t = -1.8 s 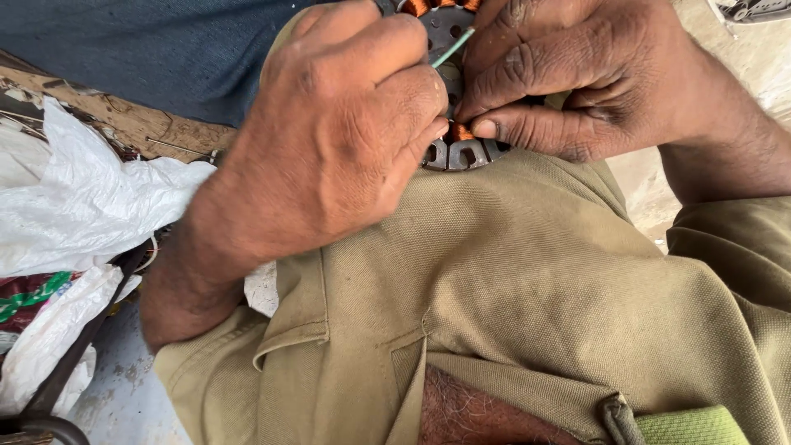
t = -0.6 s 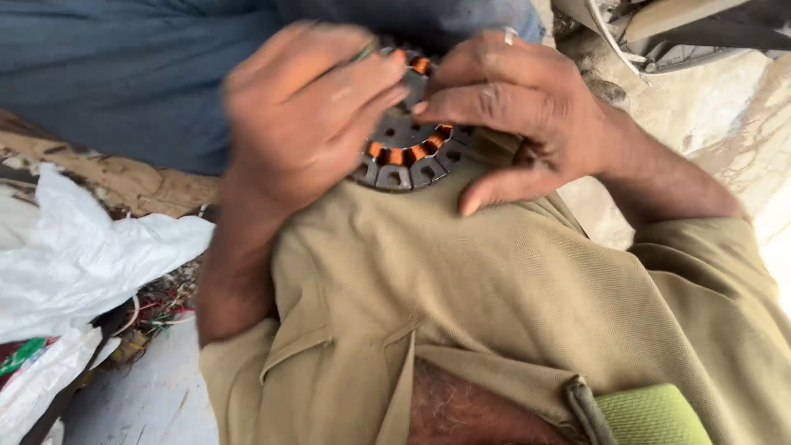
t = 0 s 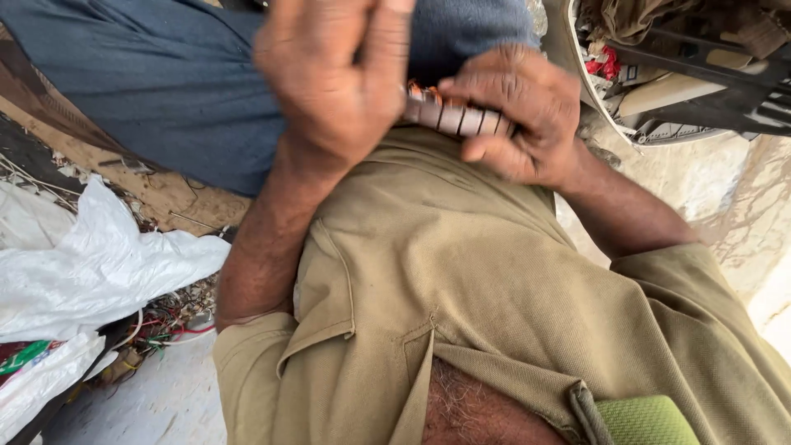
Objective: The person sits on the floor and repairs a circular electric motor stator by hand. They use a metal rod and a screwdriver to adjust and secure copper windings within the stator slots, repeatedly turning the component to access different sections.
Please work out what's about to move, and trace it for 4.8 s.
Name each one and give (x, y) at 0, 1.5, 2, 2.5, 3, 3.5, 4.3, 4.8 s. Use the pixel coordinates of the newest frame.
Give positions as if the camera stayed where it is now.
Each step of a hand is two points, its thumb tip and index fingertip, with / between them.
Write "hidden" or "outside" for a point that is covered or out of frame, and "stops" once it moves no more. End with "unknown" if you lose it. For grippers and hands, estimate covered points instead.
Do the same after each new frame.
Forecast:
round motor stator with copper windings: (442, 109) (458, 70) (438, 71) (457, 62) (447, 67) (442, 81) (440, 112) (447, 114)
thin green wire rod: hidden (398, 53) (390, 45) (409, 48) (417, 55) (406, 76) (358, 86) (353, 77)
left hand: outside (405, 60)/(431, 25) (415, 78)/(404, 72) (403, 74)/(422, 53) (408, 84)/(422, 68) (401, 103)/(410, 91) (409, 149)/(412, 143) (393, 124)/(381, 91)
right hand: (457, 152)/(445, 78) (492, 59)/(463, 64) (487, 59)/(465, 65) (458, 76)/(463, 64) (447, 91)/(459, 56) (449, 118)/(456, 76) (462, 150)/(465, 100) (468, 150)/(468, 104)

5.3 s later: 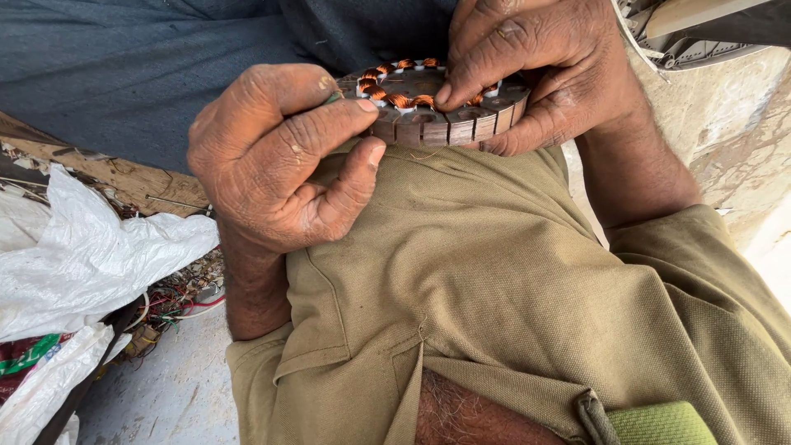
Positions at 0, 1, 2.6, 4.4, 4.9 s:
round motor stator with copper windings: (433, 101) (421, 104) (412, 107) (404, 119) (422, 109)
thin green wire rod: (332, 96) (326, 123) (227, 116) hidden hidden
left hand: (377, 135)/(362, 105) (368, 156)/(354, 129) (170, 81)/(181, 38) unknown
right hand: (486, 153)/(461, 91) (456, 163)/(453, 102) (461, 183)/(443, 116) (454, 178)/(446, 120) (454, 179)/(453, 121)

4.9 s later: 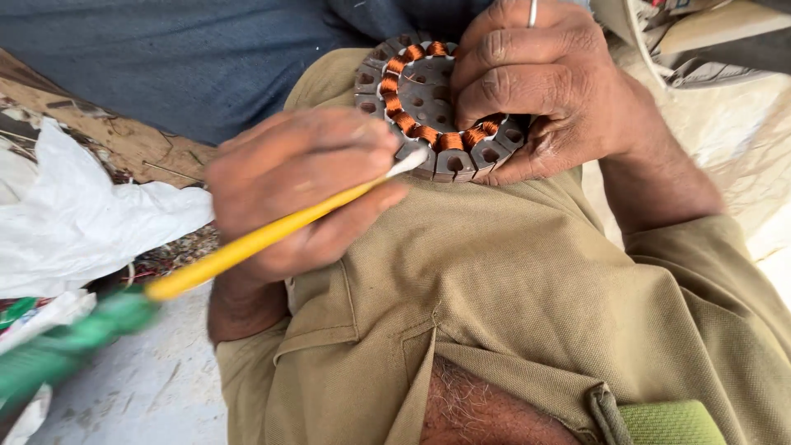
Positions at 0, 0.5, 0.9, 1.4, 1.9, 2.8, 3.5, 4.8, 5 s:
green and yellow screwdriver: (161, 290) (246, 238) (297, 260) (318, 310) (236, 272) (344, 321) (78, 211) (121, 140) (121, 140)
left hand: (389, 184)/(360, 159) (453, 164)/(432, 136) (458, 164)/(448, 133) (453, 165)/(453, 135) (426, 154)/(429, 138) (445, 185)/(456, 151) (154, 162)/(149, 134) (433, 174)/(418, 116) (428, 180)/(412, 122)
right hand: (464, 173)/(469, 117) (473, 178)/(469, 119) (464, 167)/(466, 121) (476, 171)/(453, 114) (475, 173)/(448, 116) (487, 176)/(456, 120) (482, 175)/(458, 119) (473, 132)/(462, 117) (483, 134)/(465, 117)

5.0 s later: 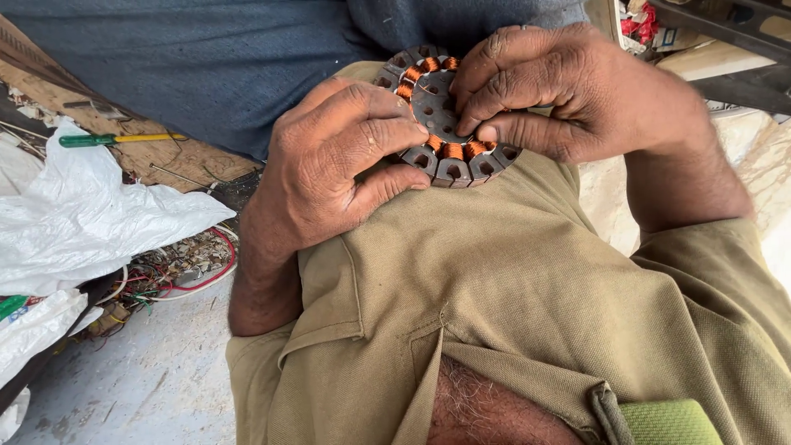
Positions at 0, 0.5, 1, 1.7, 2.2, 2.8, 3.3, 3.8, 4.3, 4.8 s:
round motor stator with copper windings: (442, 114) (445, 113) (463, 103) (557, 34) (570, 43) (538, 44) (543, 64) (555, 52) (539, 106) (516, 118)
left hand: (431, 189)/(418, 133) (437, 186)/(426, 132) (452, 145)/(430, 90) (537, 47)/(575, 7) (535, 45)/outside (490, 55)/outside (485, 96)/outside (531, 157)/outside (519, 212)/outside (495, 216)/outside
right hand: (485, 147)/(467, 130) (471, 127)/(468, 117) (498, 173)/(481, 83) (526, 68)/outside (512, 79)/(544, 4) (506, 72)/outside (559, 60)/outside (550, 77)/outside (588, 115)/(563, 60) (546, 125)/(544, 97)

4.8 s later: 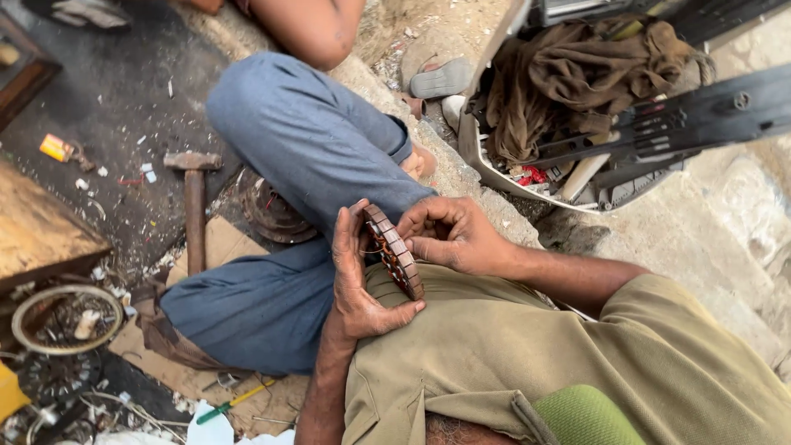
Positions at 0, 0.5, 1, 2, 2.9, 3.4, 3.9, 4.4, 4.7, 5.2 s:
round motor stator with copper windings: (391, 252) (390, 262) (395, 269) (382, 268) (381, 257) (372, 263) (312, 283) (325, 271) (329, 240) (304, 247)
left hand: (423, 307)/(341, 211) (427, 328)/(347, 216) (420, 316)/(368, 222) (373, 274)/(364, 266) (402, 298)/(345, 222) (397, 313)/(342, 218) (292, 325)/(288, 240) (377, 291)/(277, 255) (356, 283)/(272, 241) (361, 276)/(265, 234)
right hand: (410, 246)/(401, 234) (414, 261)/(406, 249) (420, 265)/(413, 252) (414, 314)/(369, 226) (412, 316)/(369, 229) (400, 320)/(352, 219) (353, 333)/(305, 233) (341, 289)/(293, 227) (320, 241)/(298, 199) (309, 244)/(275, 197)

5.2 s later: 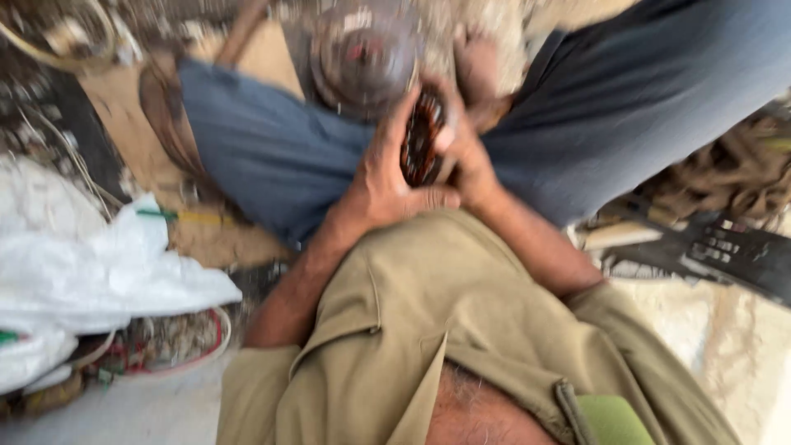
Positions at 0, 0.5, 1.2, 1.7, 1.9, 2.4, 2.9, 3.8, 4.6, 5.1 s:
round motor stator with copper windings: (424, 136) (440, 148) (442, 178) (442, 182) (428, 178) (424, 160) (409, 189) (415, 186) (405, 190) (409, 186)
left hand: (451, 202)/(403, 93) (450, 154)/(450, 125) (415, 159)/(440, 135) (421, 151)/(439, 136) (436, 188)/(426, 128) (432, 213)/(399, 111) (341, 222)/(418, 114) (384, 234)/(420, 160) (391, 203)/(374, 186) (411, 206)/(385, 171)
right hand: (445, 136)/(426, 69) (516, 120)/(447, 120) (476, 143)/(435, 154) (501, 132)/(462, 136) (508, 128)/(468, 130) (466, 121)/(429, 122) (469, 180)/(433, 139) (425, 196)/(429, 151) (415, 205)/(411, 179) (432, 199)/(424, 178)

